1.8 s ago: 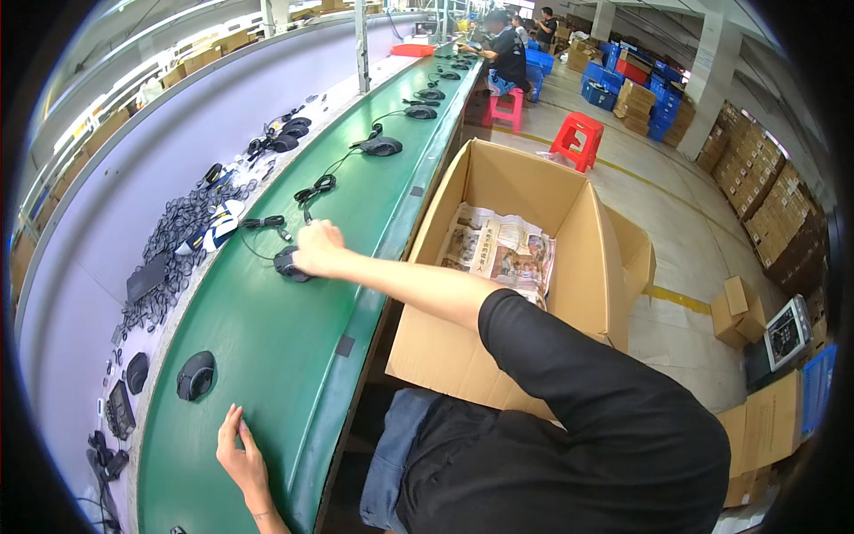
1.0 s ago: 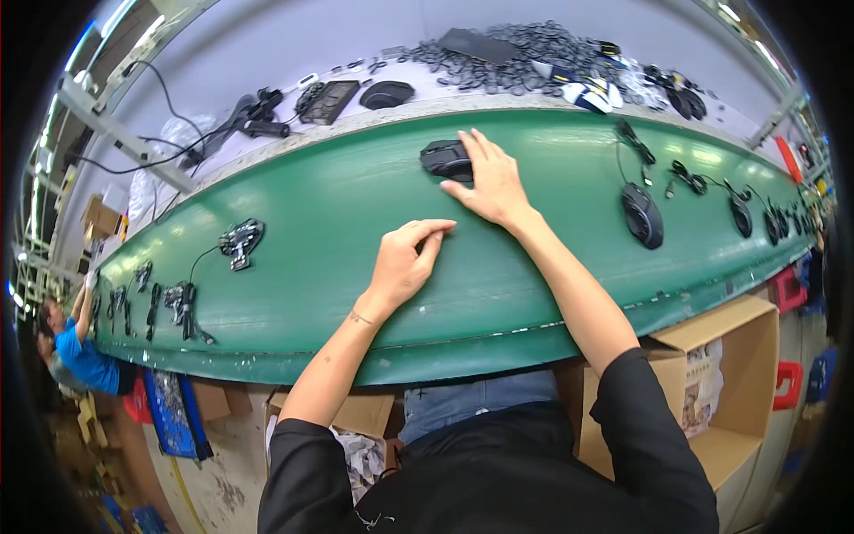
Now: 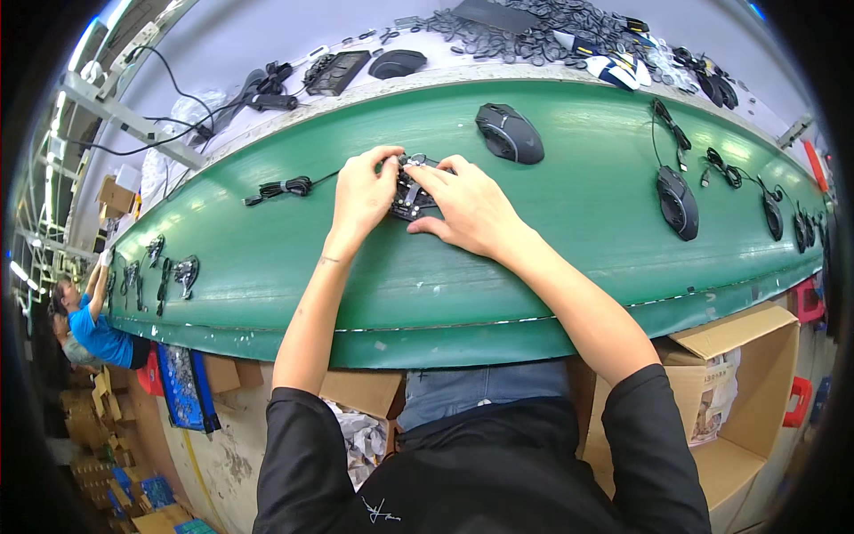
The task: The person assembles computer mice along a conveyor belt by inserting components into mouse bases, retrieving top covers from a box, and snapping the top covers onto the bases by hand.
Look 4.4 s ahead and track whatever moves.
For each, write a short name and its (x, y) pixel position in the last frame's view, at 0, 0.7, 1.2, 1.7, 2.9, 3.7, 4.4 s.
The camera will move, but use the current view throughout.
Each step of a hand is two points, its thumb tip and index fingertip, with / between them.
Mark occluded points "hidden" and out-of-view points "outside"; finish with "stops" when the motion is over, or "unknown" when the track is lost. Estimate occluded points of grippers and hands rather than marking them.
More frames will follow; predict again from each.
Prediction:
black mouse top cover: (510, 133) (510, 133) (510, 133) (510, 133) (510, 133) (510, 133) (437, 146)
wired mouse base with circuit board: (415, 187) (402, 180) (398, 185) (401, 188) (399, 186) (411, 192) (386, 189)
left hand: (391, 162)/(392, 154) (406, 165)/(403, 137) (417, 176)/(394, 129) (420, 180)/(398, 131) (409, 195)/(402, 130) (403, 166)/(411, 136) (368, 151)/(396, 137)
right hand: (415, 218)/(407, 174) (441, 162)/(433, 170) (434, 175)/(429, 170) (436, 178)/(442, 168) (424, 194)/(433, 188) (423, 190)/(448, 167) (443, 148)/(452, 109)

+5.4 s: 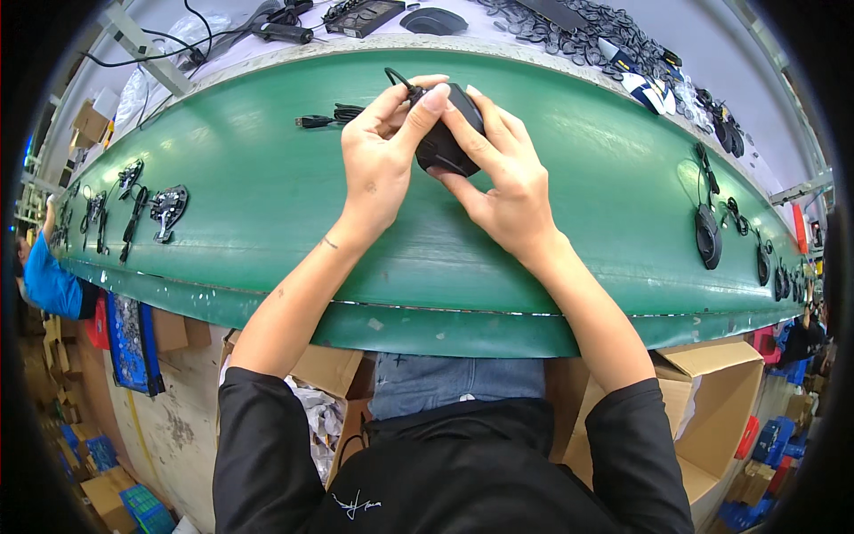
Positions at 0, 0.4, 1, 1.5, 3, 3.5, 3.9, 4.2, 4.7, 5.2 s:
black mouse top cover: (448, 129) (442, 123) (471, 112) (464, 114) (475, 137) (467, 125) (457, 98) (457, 97) (464, 121) (469, 134)
wired mouse base with circuit board: (439, 144) (435, 140) (444, 136) (442, 139) (454, 157) (445, 143) (436, 120) (434, 120) (445, 143) (453, 157)
left hand: (437, 97)/(441, 79) (399, 81)/(422, 74) (433, 115)/(427, 89) (432, 116)/(425, 94) (455, 148)/(447, 117) (441, 124)/(432, 98) (407, 98)/(407, 77) (411, 98)/(406, 77) (441, 128)/(433, 100) (456, 146)/(452, 115)
right hand: (439, 170)/(447, 99) (484, 118)/(463, 114) (457, 134)/(464, 106) (466, 126)/(458, 106) (479, 138)/(484, 126) (470, 133)/(469, 100) (464, 124)/(464, 99) (467, 122)/(464, 105) (475, 125)/(483, 103) (474, 143)/(486, 134)

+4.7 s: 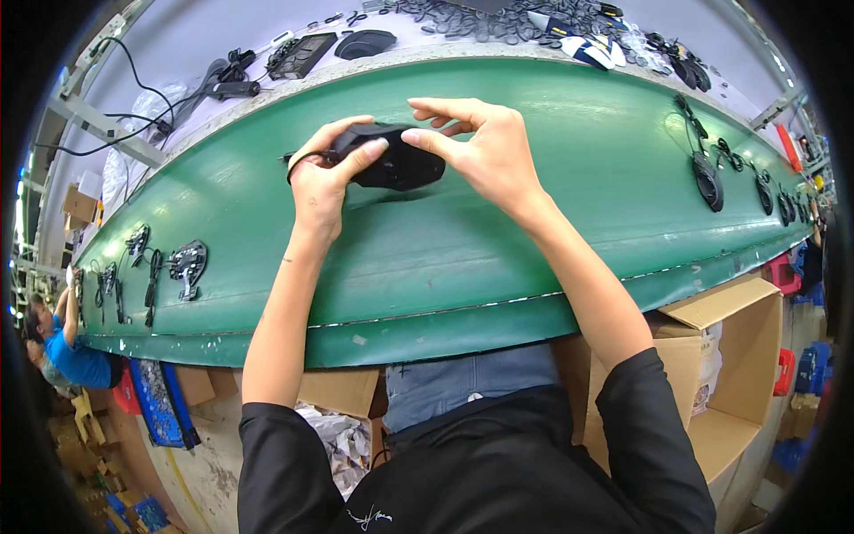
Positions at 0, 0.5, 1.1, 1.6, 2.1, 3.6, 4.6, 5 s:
black mouse top cover: (384, 140) (397, 149) (401, 143) (410, 144) (396, 143) (379, 129) (374, 134) (385, 143)
wired mouse base with circuit board: (391, 160) (404, 171) (406, 166) (420, 168) (404, 162) (379, 147) (375, 148) (385, 156)
left hand: (383, 147)/(371, 121) (403, 159)/(395, 130) (405, 152)/(387, 122) (410, 149)/(397, 128) (404, 152)/(396, 123) (364, 169)/(367, 101) (331, 144)/(338, 108) (352, 142)/(360, 113)
right hand: (414, 135)/(418, 111) (421, 152)/(431, 140) (426, 147)/(433, 127) (435, 145)/(447, 133) (431, 149)/(438, 136) (428, 148)/(418, 102) (419, 153)/(418, 114) (401, 180)/(399, 121)

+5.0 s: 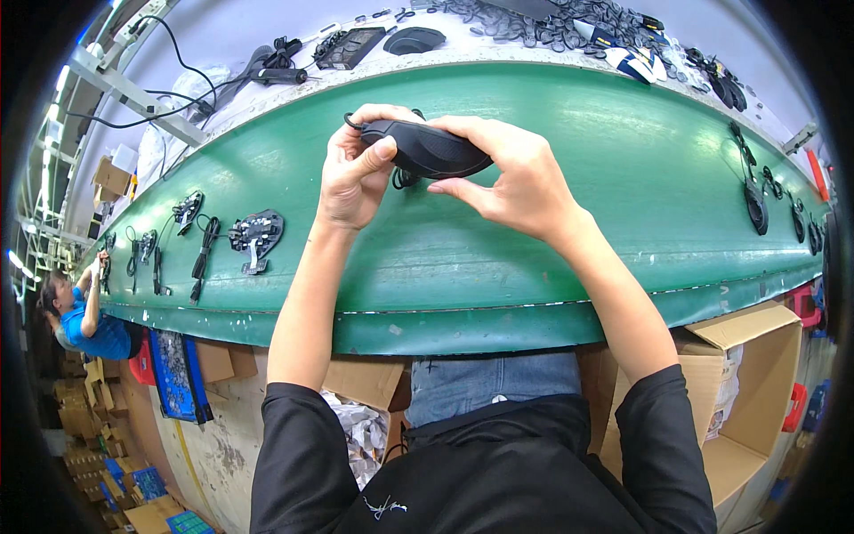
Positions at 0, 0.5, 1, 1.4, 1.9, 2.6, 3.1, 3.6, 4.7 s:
black mouse top cover: (424, 146) (434, 118) (224, 204) hidden hidden (469, 131) (523, 255) (576, 290) (405, 143)
wired mouse base with circuit board: (424, 160) (432, 128) (213, 204) hidden hidden (466, 143) (526, 262) (573, 294) (400, 154)
left hand: (389, 143)/(400, 112) (367, 107)/(404, 90) (214, 215)/(274, 150) (227, 420)/(316, 401) (266, 341)/(361, 262) (399, 85)/(422, 79) (636, 301)/(579, 184) (642, 326)/(602, 230) (526, 141)/(473, 68)
right hand: (440, 186)/(440, 124) (432, 149)/(442, 112) (503, 96)/(478, 110) (489, 108)/(472, 118) (490, 113)/(476, 122) (502, 103)/(476, 114) (415, 167)/(389, 139) (493, 160)/(453, 133) (593, 76)/(538, 56)

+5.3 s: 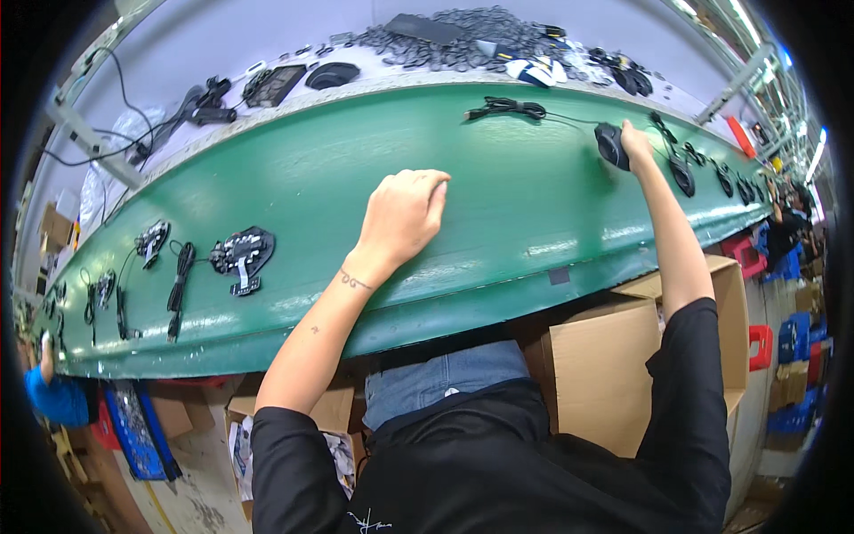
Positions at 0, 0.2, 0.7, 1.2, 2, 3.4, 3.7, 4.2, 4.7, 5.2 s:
black mouse top cover: (612, 146) (605, 155) (633, 161) stops
wired mouse base with circuit board: (612, 150) (606, 157) (632, 163) stops
wired mouse base with circuit board: (243, 252) (243, 252) (227, 258) (305, 163) (350, 163) (362, 165) (360, 163) (356, 165) stops
left hand: (441, 190)/(442, 181) (438, 193)/(439, 183) (394, 178)/(394, 169) (386, 190)/(388, 172) (332, 137)/(357, 122) (368, 159)/(354, 119) (371, 162)/(353, 117) (367, 161)/(354, 118) (359, 165)/(353, 119) (356, 173)/(347, 116)
right hand: (620, 116)/(619, 132) (616, 120)/(620, 128) (246, 301)/(226, 263) (319, 112)/(324, 132) (389, 142)/(390, 137) (389, 152)/(393, 136) (389, 153)/(393, 137) (372, 164)/(375, 148) (371, 168)/(374, 153) (367, 169)/(369, 150)

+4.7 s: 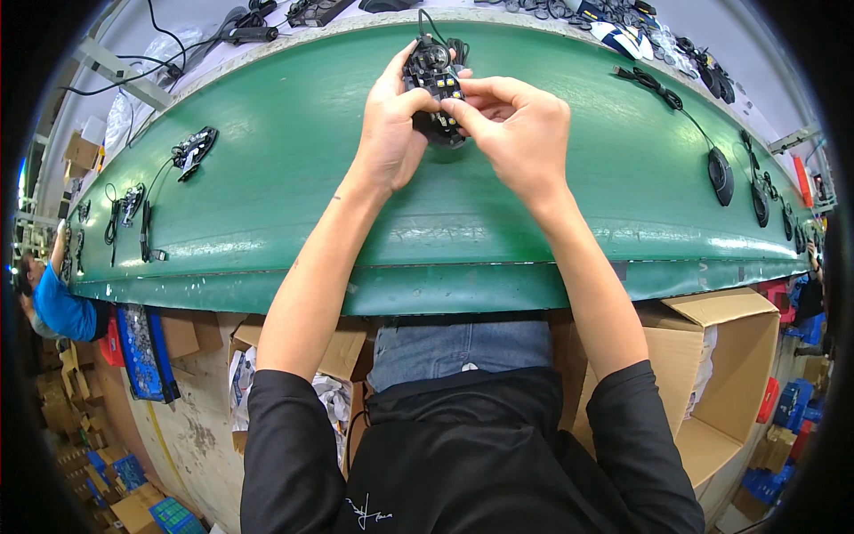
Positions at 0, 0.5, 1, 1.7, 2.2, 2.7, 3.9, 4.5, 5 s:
wired mouse base with circuit board: (435, 93) (432, 90) (432, 87) (440, 100) (406, 94) (401, 104) (422, 123) (439, 146) (396, 104)
black mouse top cover: hidden hidden hidden hidden hidden hidden (610, 355) (770, 218) (405, 86)
left hand: (440, 95)/(438, 43) (434, 103)/(430, 39) (424, 94)/(423, 39) (434, 76)/(436, 41) (397, 76)/(403, 50) (402, 76)/(411, 57) (433, 105)/(438, 73) (459, 127)/(459, 96) (366, 59)/(400, 57)
right hand: (454, 101)/(460, 85) (449, 102)/(455, 81) (444, 107)/(445, 91) (446, 100)/(471, 86) (420, 127)/(429, 88) (644, 68)/(634, 52) (606, 355)/(625, 356) (794, 210)/(767, 186) (391, 81)/(410, 44)

